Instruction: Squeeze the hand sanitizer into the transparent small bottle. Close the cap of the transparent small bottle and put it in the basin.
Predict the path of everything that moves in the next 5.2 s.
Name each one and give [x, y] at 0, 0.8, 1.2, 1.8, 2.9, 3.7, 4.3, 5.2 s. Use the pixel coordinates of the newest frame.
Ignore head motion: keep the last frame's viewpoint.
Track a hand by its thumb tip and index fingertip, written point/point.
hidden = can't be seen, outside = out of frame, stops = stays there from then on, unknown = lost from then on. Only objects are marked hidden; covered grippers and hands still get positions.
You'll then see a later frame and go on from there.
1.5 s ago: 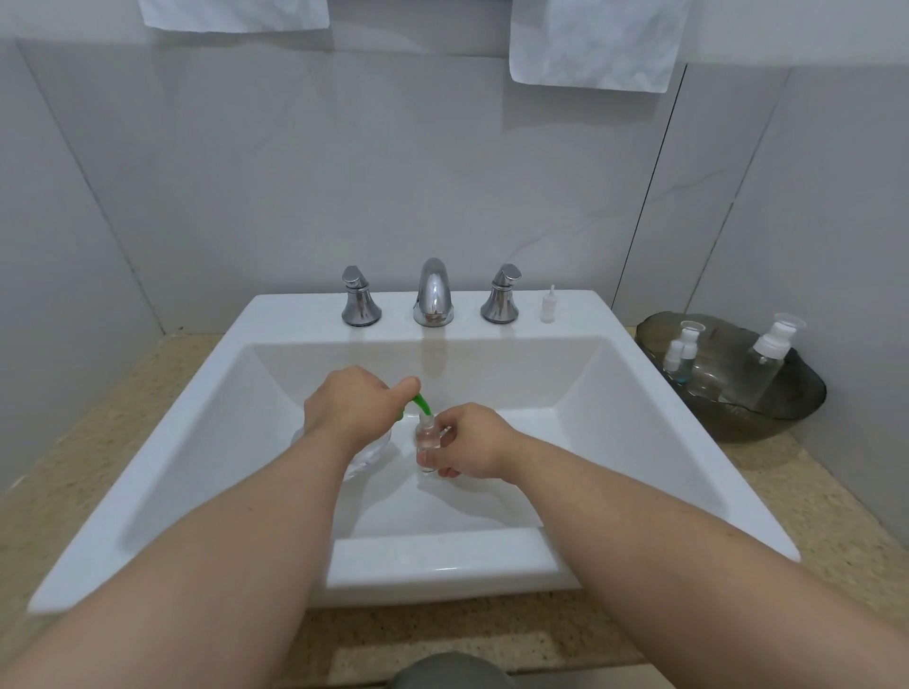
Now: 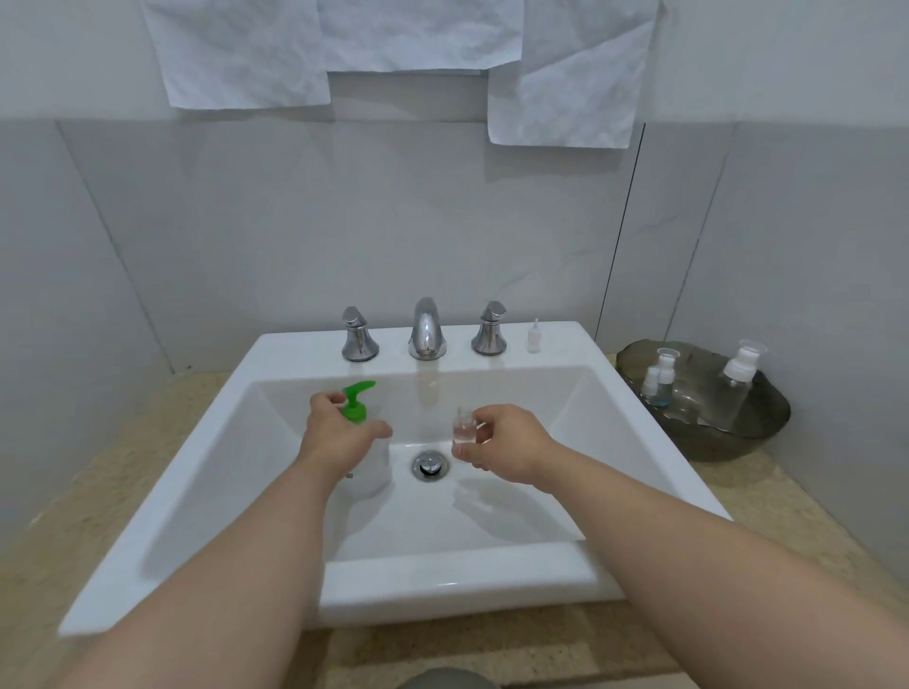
small transparent bottle: [464, 432] [539, 422] [541, 418] [540, 421] [525, 427] [523, 430] [524, 434] [518, 440]
small white spray cap: [534, 338] hidden hidden [533, 380] [512, 381] [515, 395] [515, 397] [509, 403]
left hand: [388, 423]/[345, 399] [531, 332]/[551, 309] [530, 327]/[537, 331] [518, 373]/[541, 347] [517, 386]/[526, 369] [516, 402]/[530, 382] [520, 398]/[512, 367] [512, 408]/[501, 374]
right hand: [453, 447]/[462, 440] [525, 432]/[532, 427] [526, 428]/[533, 420] [528, 431]/[537, 425] [515, 444]/[520, 431] [510, 444]/[514, 432] [510, 442]/[512, 436] [507, 449]/[512, 445]

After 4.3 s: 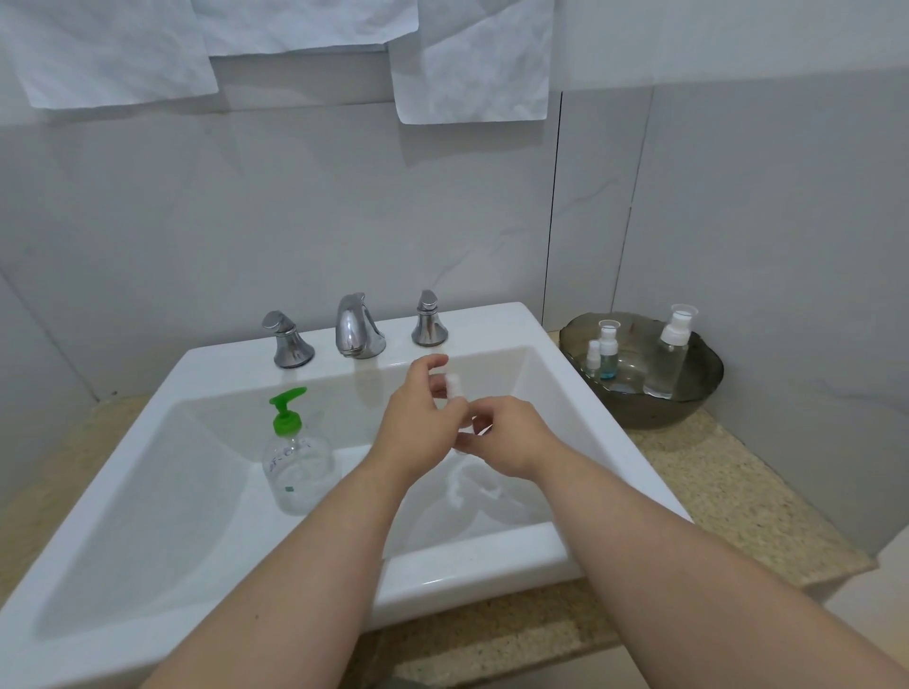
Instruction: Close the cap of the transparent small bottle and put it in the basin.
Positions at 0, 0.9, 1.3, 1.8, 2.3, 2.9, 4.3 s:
small transparent bottle: [466, 425] [460, 431] [459, 432] [457, 426] [454, 444] [523, 359] hidden
small white spray cap: [453, 388] [449, 395] [448, 394] [444, 388] [435, 404] [521, 335] hidden
left hand: [456, 389]/[446, 358] [449, 400]/[436, 366] [452, 401]/[441, 370] [450, 393]/[448, 375] [438, 402]/[443, 389] [409, 395]/[412, 411] [458, 423]/[451, 445]
right hand: [451, 435]/[454, 428] [449, 442]/[455, 437] [448, 442]/[456, 439] [448, 434]/[457, 444] [433, 443]/[439, 452] [509, 369]/[518, 353] [628, 358]/[639, 348]

